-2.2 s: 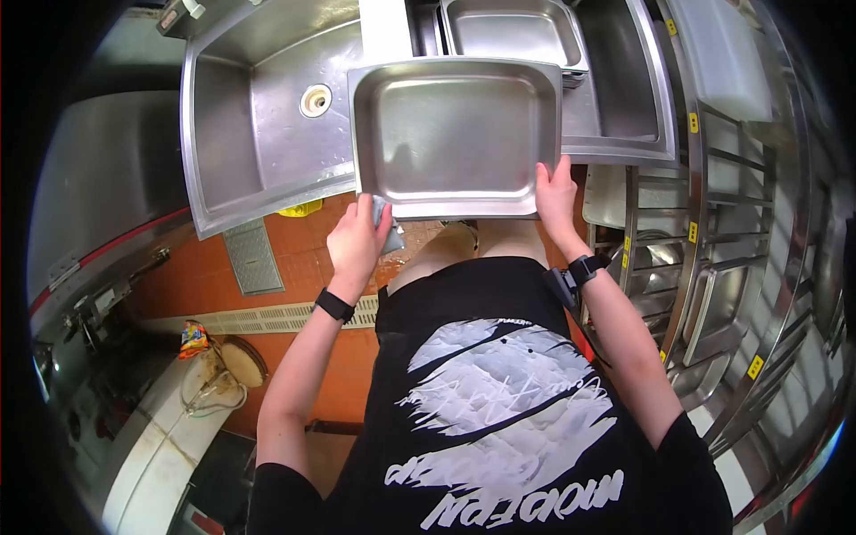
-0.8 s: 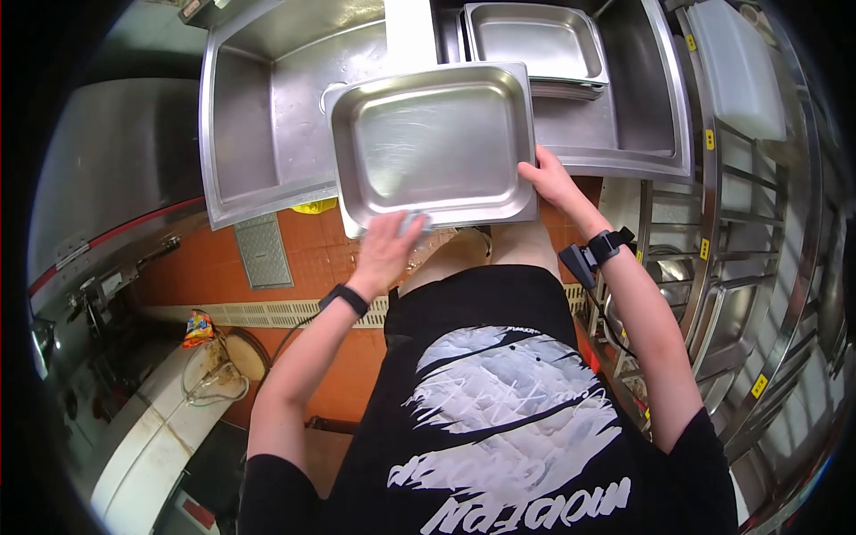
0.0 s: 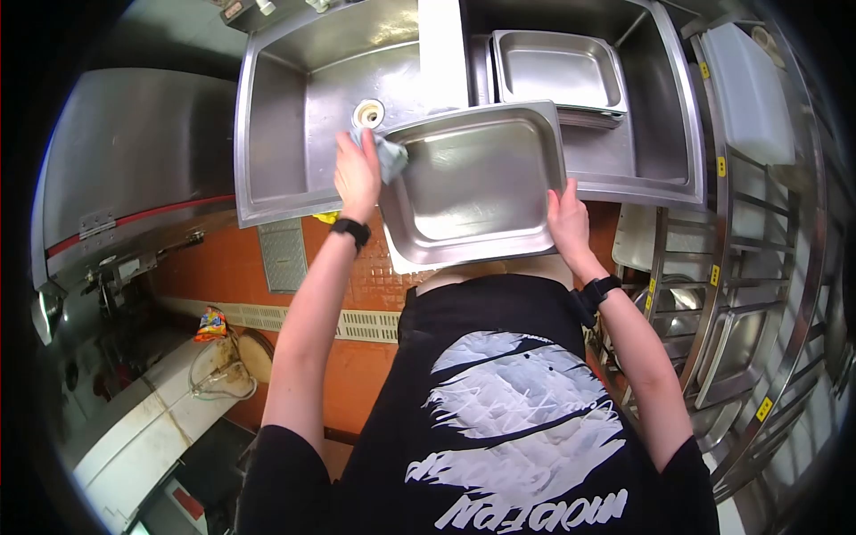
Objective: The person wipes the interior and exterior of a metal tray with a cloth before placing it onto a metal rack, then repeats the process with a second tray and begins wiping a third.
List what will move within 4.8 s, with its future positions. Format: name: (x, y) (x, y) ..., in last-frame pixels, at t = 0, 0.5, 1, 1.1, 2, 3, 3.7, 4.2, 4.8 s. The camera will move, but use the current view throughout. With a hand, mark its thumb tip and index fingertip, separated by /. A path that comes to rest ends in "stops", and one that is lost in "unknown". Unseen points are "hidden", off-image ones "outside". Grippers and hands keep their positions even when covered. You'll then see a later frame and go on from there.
stainless steel tray: (471, 186) (459, 188) (468, 184) (467, 189) (457, 158) (486, 185) (496, 210) (485, 208) (473, 194)
light blue-green cloth: (384, 155) (384, 139) (384, 124) (374, 146) (377, 219) (389, 176) (436, 121) (392, 169) (379, 135)
left hand: (371, 133)/(354, 139) (572, 106)/(563, 94) (386, 110)/(371, 110) (369, 122)/(353, 124) (376, 197)/(366, 205) (393, 165)/(371, 140) (446, 128)/(437, 107) (408, 153)/(382, 151) (387, 145)/(365, 110)
right hand: (552, 191)/(564, 186) (546, 194)/(558, 189) (546, 192)/(558, 186) (546, 194)/(558, 187) (550, 216)/(551, 219) (565, 176)/(575, 171) (556, 163)/(567, 154) (560, 219)/(580, 191) (559, 198)/(570, 197)

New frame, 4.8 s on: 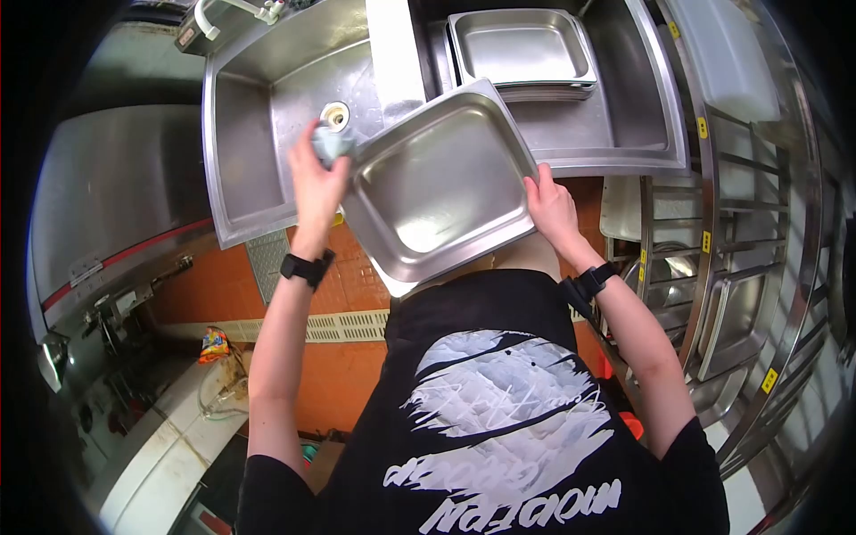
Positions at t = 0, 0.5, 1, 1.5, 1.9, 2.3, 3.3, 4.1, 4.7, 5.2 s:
stainless steel tray: (439, 187) (438, 185) (420, 167) (429, 169) (434, 167) (429, 171) (439, 160) (442, 149) (432, 164) (425, 167)
light blue-green cloth: (332, 143) (402, 162) (458, 84) (387, 135) (369, 158) (422, 117) (389, 142) (413, 197) (463, 196) (503, 162)
left hand: (341, 151)/(314, 120) (397, 169)/(371, 165) (476, 97)/(444, 85) (379, 153)/(385, 142) (361, 163)/(344, 155) (398, 113)/(387, 125) (370, 164)/(373, 151) (409, 227)/(407, 212) (437, 215)/(446, 203) (525, 187)/(508, 157)
right hand: (529, 180)/(540, 177) (525, 167)/(540, 161) (513, 165)/(524, 153) (517, 166)/(527, 155) (522, 167)/(532, 159) (518, 171)/(529, 161) (532, 160)/(543, 148) (536, 160)/(546, 149) (535, 160)/(535, 166) (535, 157)/(531, 163)

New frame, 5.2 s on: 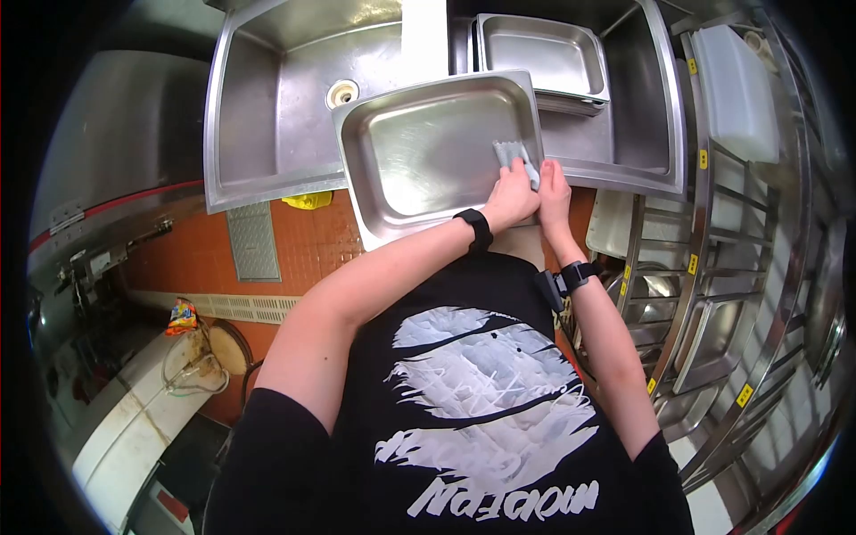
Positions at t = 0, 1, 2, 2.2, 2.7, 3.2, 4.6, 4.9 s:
stainless steel tray: (439, 154) (443, 153) (441, 156) (442, 160) (442, 152) (447, 157) (529, 176) (665, 193)
light blue-green cloth: (515, 162) (429, 204) (477, 181) (498, 111) (435, 214) (457, 128) (470, 261) (530, 238)
left hand: (533, 188)/(520, 158) (406, 217)/(420, 201) (461, 204)/(473, 191) (494, 136)/(500, 124) (421, 220)/(418, 217) (448, 127)/(456, 111) (458, 261)/(472, 247) (561, 245)/(557, 229)
right hand: (549, 161)/(542, 167) (547, 156)/(543, 167) (542, 156)/(539, 166) (543, 160)/(539, 168) (542, 158)/(537, 170) (533, 172)/(544, 181) (596, 198)/(604, 204) (747, 199)/(731, 191)

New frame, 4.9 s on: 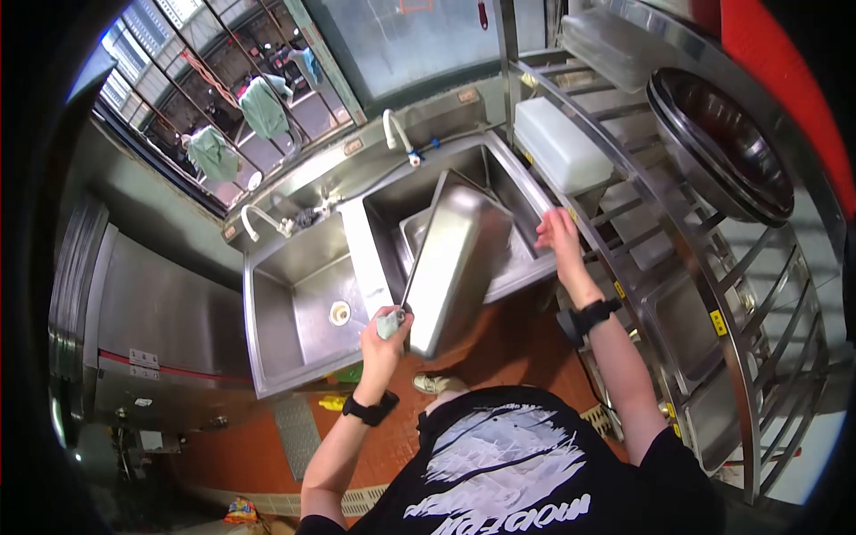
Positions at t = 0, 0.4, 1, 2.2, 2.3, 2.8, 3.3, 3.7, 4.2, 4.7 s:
stainless steel tray: (455, 262) (482, 249) (507, 265) (469, 301) (474, 310) (472, 312) (455, 326) (469, 300) (469, 262) (418, 206)
light blue-green cloth: (391, 322) (392, 336) (426, 352) (364, 295) (384, 290) (407, 280) (373, 295) (397, 262) (456, 243) (428, 308)
left hand: (410, 319)/(404, 314) (408, 320)/(406, 316) (434, 369)/(412, 337) (329, 287)/(356, 260) (361, 278)/(372, 249) (404, 282)/(397, 269) (359, 271)/(375, 274) (413, 277)/(397, 257) (469, 271)/(464, 245) (436, 326)/(418, 305)
right hand: (554, 210)/(544, 218) (540, 265)/(523, 265) (585, 274)/(566, 275) (558, 319)/(567, 325) (539, 325)/(553, 329) (528, 330)/(540, 336) (549, 341)/(548, 348) (513, 316)/(518, 324) (516, 278)/(508, 293) (504, 196)/(467, 194)

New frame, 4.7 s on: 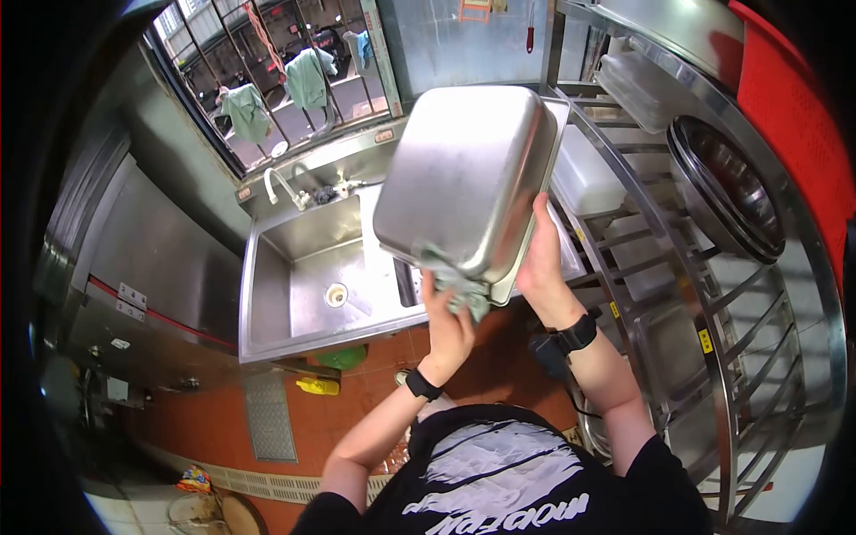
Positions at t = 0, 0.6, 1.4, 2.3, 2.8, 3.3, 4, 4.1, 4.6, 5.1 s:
stainless steel tray: (468, 187) (466, 125) (476, 157) (463, 234) (489, 223) (536, 303) (683, 354) (686, 358) stops
light blue-green cloth: (456, 282) (388, 259) (473, 266) (399, 255) (447, 318) (415, 363) (459, 361) stops
left hand: (459, 302)/(448, 277) (387, 266)/(353, 244) (468, 312)/(493, 272) (409, 269)/(386, 240) (449, 347)/(462, 321) (413, 347)/(422, 340) (450, 352)/(468, 345) (450, 352)/(467, 345) (448, 351)/(463, 344) (454, 355)/(469, 349)
right hand: (545, 192)/(511, 187) (538, 197)/(508, 169) (545, 231)/(521, 228) (544, 270)/(517, 272) (558, 271)/(537, 269) (573, 365)/(574, 363) (672, 379)/(674, 379) (679, 382)/(681, 382) (665, 364)/(670, 363) (695, 418)/(696, 403)

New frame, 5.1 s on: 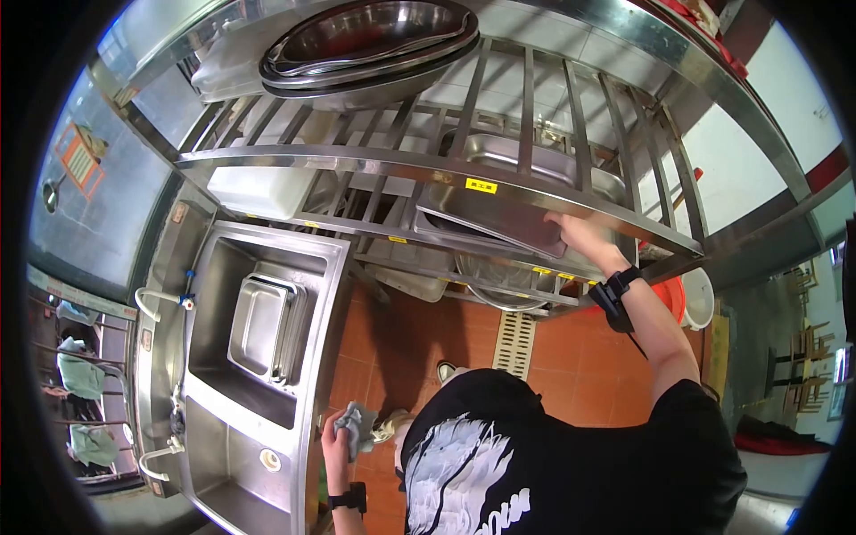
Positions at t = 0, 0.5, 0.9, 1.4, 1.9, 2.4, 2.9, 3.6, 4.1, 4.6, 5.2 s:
stainless steel tray: (498, 198) (495, 196) (476, 203) (485, 200) stops
stainless steel tray: (259, 326) (259, 326) (259, 326) (259, 326) (259, 326) (259, 326) (253, 328) (255, 328) (253, 326) (234, 314) (297, 378)
light blue-green cloth: (354, 428) (355, 426) (354, 439) (356, 439) (307, 424) (276, 395) (279, 378) (276, 374) (277, 374) (256, 380) (343, 450)
left hand: (343, 431)/(345, 413) (344, 428)/(347, 409) (342, 442)/(343, 423) (342, 437)/(348, 428) (291, 420)/(293, 410) (257, 376)/(262, 387) (266, 370)/(263, 382) (266, 372)/(261, 384) (265, 373)/(260, 381) (240, 365)/(243, 376) (314, 439)/(320, 449)
right hand: (564, 230)/(549, 218) (479, 262)/(475, 249) (434, 235)/(430, 223) (436, 233)/(434, 221) (352, 298)/(347, 296) (280, 288)/(280, 284) (278, 294)/(281, 282) (283, 291)/(287, 282) (274, 290)/(276, 281) (259, 272)/(257, 267) (328, 326)/(322, 320)

